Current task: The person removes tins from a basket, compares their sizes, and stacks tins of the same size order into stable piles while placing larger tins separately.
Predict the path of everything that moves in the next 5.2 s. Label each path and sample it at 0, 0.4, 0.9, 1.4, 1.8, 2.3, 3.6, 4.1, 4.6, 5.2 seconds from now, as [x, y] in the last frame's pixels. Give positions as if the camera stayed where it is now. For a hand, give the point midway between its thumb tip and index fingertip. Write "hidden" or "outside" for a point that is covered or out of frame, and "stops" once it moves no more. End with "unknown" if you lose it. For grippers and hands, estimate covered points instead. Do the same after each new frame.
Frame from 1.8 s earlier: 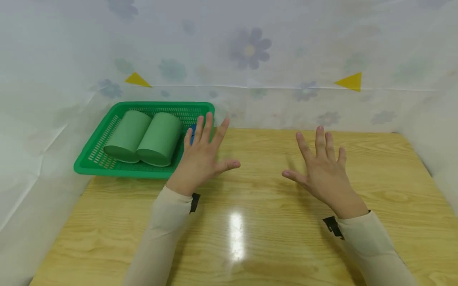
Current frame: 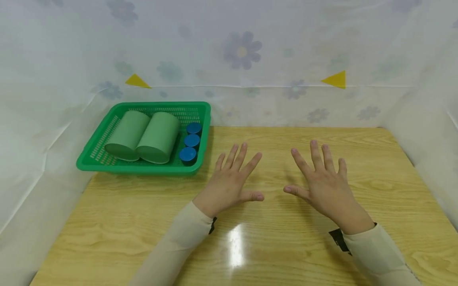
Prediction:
left hand: [264, 175] [256, 181] [240, 182] [215, 177] [198, 173] [172, 170] [112, 150] [102, 149] [101, 151] unknown

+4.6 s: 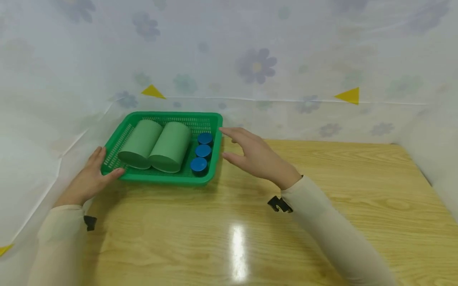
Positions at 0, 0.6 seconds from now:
right hand: [222, 142] [200, 141]

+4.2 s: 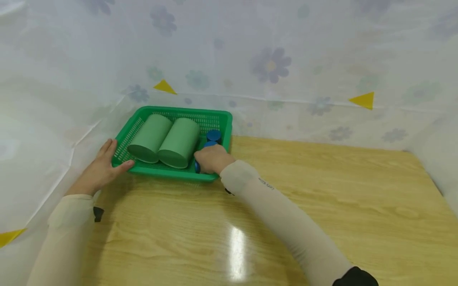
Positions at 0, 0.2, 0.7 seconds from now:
small round blue tin: [198, 166] [198, 165] [192, 150]
right hand: [205, 165] [202, 166] [190, 148]

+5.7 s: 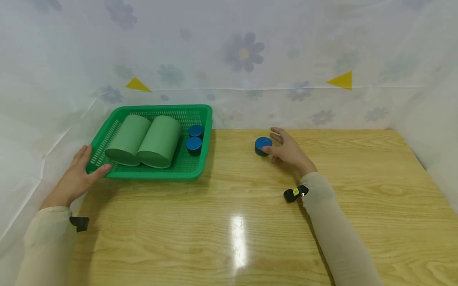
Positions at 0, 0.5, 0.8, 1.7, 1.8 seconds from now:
right hand: [269, 137] [262, 124] [249, 122] [207, 119] [201, 121]

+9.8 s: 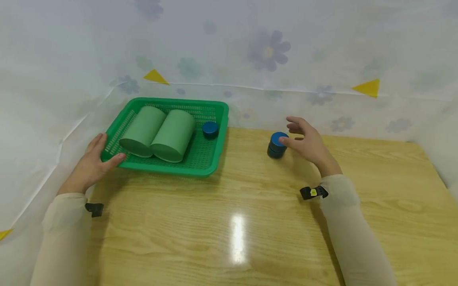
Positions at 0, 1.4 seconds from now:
right hand: [285, 128] [218, 97]

